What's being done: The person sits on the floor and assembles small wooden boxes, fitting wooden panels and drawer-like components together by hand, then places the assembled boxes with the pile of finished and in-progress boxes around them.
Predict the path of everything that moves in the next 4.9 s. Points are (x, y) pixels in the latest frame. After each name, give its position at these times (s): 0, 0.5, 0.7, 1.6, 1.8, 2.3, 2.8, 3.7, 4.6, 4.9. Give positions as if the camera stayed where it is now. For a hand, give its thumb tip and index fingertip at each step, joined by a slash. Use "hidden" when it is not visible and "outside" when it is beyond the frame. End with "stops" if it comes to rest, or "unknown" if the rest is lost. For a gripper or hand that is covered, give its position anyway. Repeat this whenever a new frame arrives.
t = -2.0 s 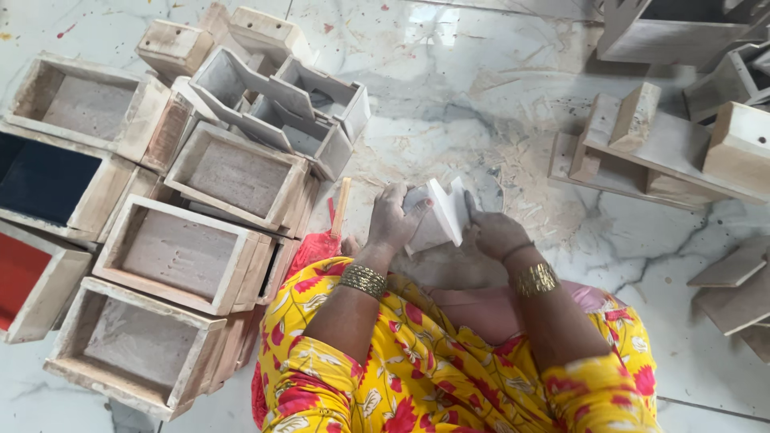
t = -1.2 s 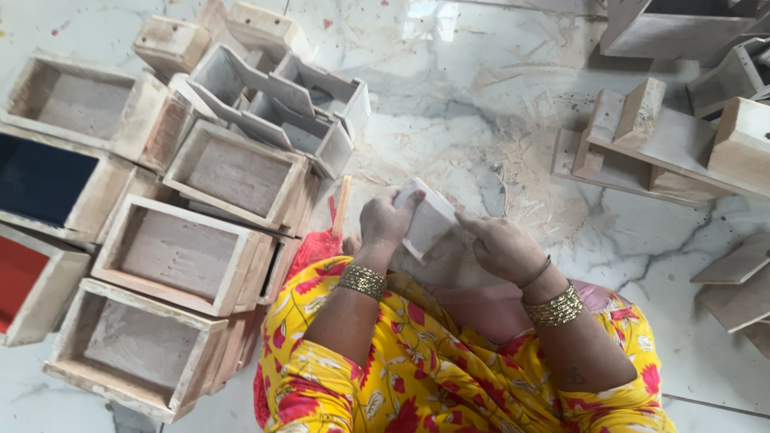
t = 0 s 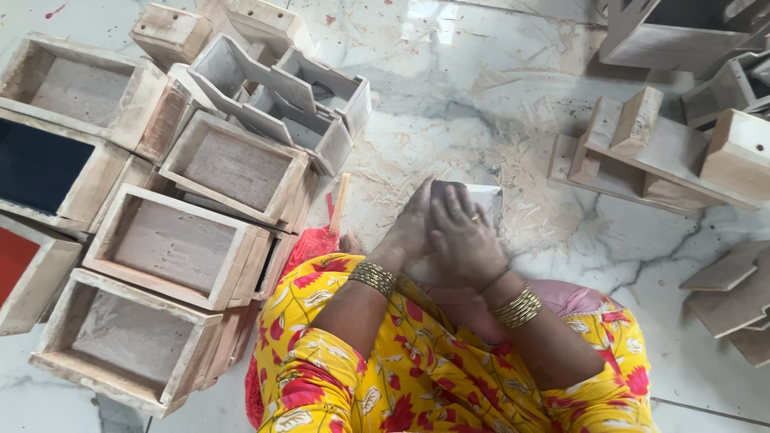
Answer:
small whitewashed wooden holder: (469, 210) (448, 196) (435, 192) (443, 232) (444, 241) (451, 236) (416, 200) (420, 197) (400, 190) (415, 190)
gray sandpaper piece: (446, 196) (453, 192) (455, 176) (466, 205) (469, 203) (475, 199) (481, 195) (447, 176) (429, 217) (412, 190)
left hand: (450, 234)/(424, 176) (452, 213)/(408, 172) (450, 215)/(403, 177) (437, 205)/(432, 190) (442, 216)/(442, 197) (466, 269)/(435, 198) (429, 226)/(389, 172) (436, 224)/(387, 168) (416, 227)/(366, 161) (396, 218)/(377, 206)
right hand: (436, 232)/(439, 196) (443, 228)/(442, 197) (444, 214)/(446, 182) (456, 203)/(464, 209) (459, 207)/(460, 215) (469, 216)/(470, 225) (499, 182)/(489, 182) (456, 205)/(450, 179) (436, 229)/(431, 196) (435, 220)/(425, 187)

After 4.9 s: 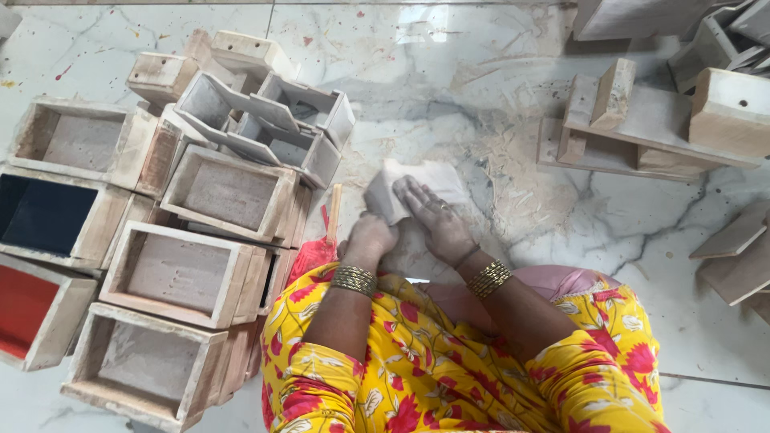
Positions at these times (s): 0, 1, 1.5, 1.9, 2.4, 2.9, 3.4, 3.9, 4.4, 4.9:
small whitewashed wooden holder: (411, 192) (407, 191) (403, 192) (413, 195) (428, 220) (425, 200) (421, 191) (421, 191) (418, 191) (422, 209)
gray sandpaper piece: (403, 192) (436, 176) (438, 179) hidden hidden hidden hidden hidden hidden (458, 185)
left hand: (396, 221)/(377, 212) (411, 211)/(363, 172) (414, 215)/(363, 172) (407, 233)/(372, 171) (430, 225)/(379, 188) (439, 226)/(386, 172) (431, 221)/(376, 162) (431, 221)/(375, 161) (423, 204)/(368, 165) (413, 192)/(366, 183)
right hand: (430, 219)/(415, 188) (449, 203)/(441, 166) (451, 203)/(447, 167) (459, 212)/(440, 186) (441, 240)/(433, 234) (421, 247)/(422, 241) (421, 234)/(412, 231) (420, 237)/(406, 227) (444, 227)/(419, 211) (456, 209)/(450, 188)

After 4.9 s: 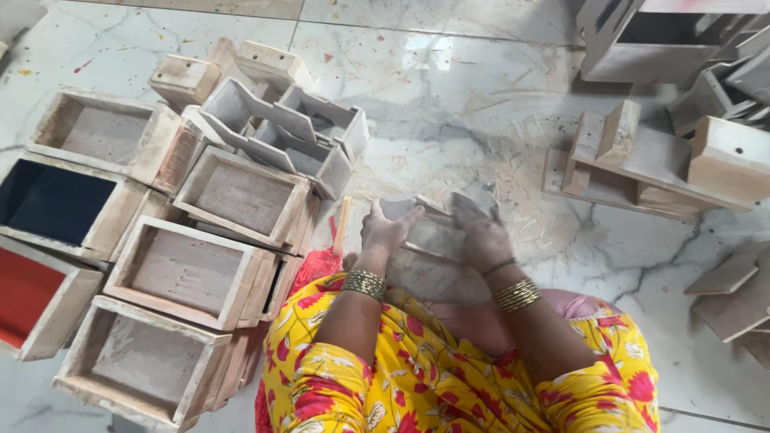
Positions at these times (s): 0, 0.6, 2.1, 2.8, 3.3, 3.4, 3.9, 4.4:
small whitewashed wooden holder: (427, 227) (425, 222) (441, 225) (436, 245) (456, 254) (448, 248) (417, 220) (428, 216)
gray sandpaper piece: (463, 207) hidden hidden (462, 226) (485, 220) (473, 214) (447, 205) hidden
left hand: (421, 211)/(374, 199) (415, 212)/(372, 181) (445, 252)/(427, 191) (421, 244)/(393, 193) (431, 280)/(435, 206) (432, 264)/(425, 204) (419, 211)/(376, 211) (430, 223)/(380, 198)
right hand: (461, 230)/(455, 209) (456, 257)/(441, 248) (425, 267)/(422, 251) (456, 236)/(447, 222) (480, 232)/(468, 221) (478, 222)/(468, 209) (455, 227)/(447, 202) (440, 259)/(424, 237)

